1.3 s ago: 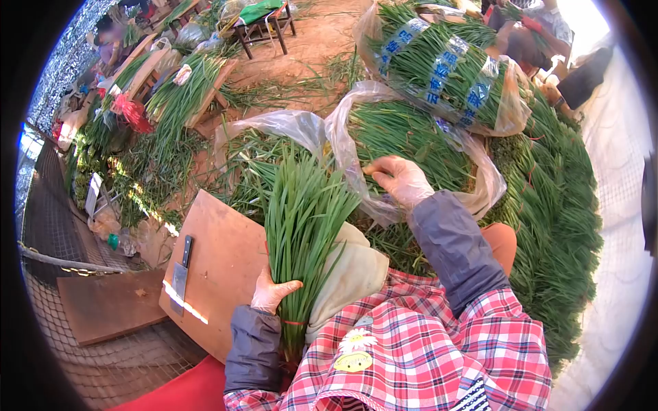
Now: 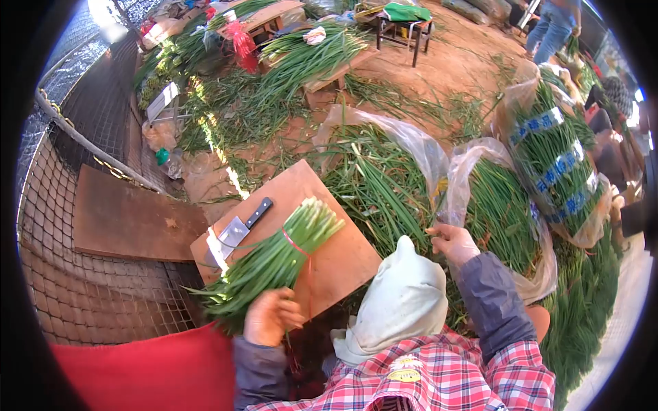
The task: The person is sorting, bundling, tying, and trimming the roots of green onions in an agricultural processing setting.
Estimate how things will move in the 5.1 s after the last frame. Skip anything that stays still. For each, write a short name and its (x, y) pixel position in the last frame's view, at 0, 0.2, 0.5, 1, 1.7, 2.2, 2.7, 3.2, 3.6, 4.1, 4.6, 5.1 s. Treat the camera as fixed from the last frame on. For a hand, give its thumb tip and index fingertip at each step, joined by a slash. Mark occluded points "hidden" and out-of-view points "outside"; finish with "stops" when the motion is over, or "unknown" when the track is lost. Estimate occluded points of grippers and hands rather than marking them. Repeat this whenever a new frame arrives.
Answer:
green onion bundle tied with red string: (269, 264) (282, 245) (282, 245) (282, 245) (266, 255) (268, 256) (267, 261) (267, 260) (273, 257) (280, 276) (297, 343) (349, 346)
cleaver with black handle: (239, 229) (239, 229) (262, 205) (329, 180) (365, 211) (357, 240) (351, 246) (328, 228) (330, 233) (349, 203) (258, 239) (258, 239)
left hand: (270, 292)/(287, 295) (245, 212)/(238, 200) (261, 212)/(258, 205) (351, 235)/(350, 216) (331, 251)/(304, 206) (330, 252)/(307, 215) (329, 252)/(307, 219) (328, 249)/(308, 219) (331, 249)/(314, 220) (302, 277)/(276, 237) (274, 306)/(293, 292) unknown
right hand: (431, 242)/(428, 234) (414, 241)/(414, 239) (416, 242)/(413, 236) (380, 216)/(332, 226) (390, 245)/(385, 226) (384, 260)/(379, 247) (375, 265)/(376, 259) (351, 245)/(352, 244) (352, 251)/(358, 251) (377, 224)/(371, 211) (306, 221)/(305, 215) (420, 228)/(417, 231)

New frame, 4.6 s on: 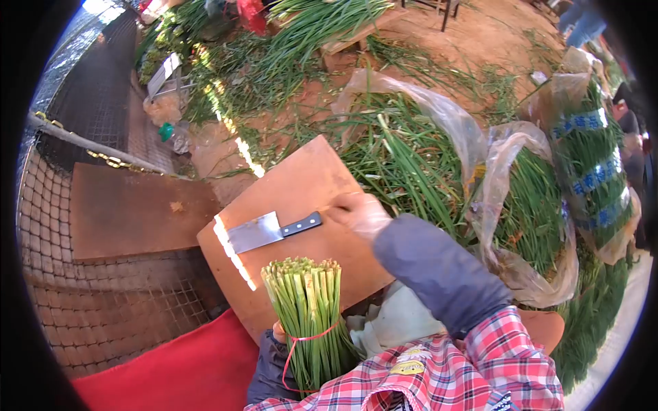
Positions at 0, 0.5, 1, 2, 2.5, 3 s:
green onion bundle tied with red string: (314, 349) (373, 363) (443, 369) (586, 364) hidden outside
right hand: (326, 220)/(324, 210) (464, 245)/(459, 244) (495, 340)/(503, 328) (567, 374)/(573, 358) outside/(552, 410) outside

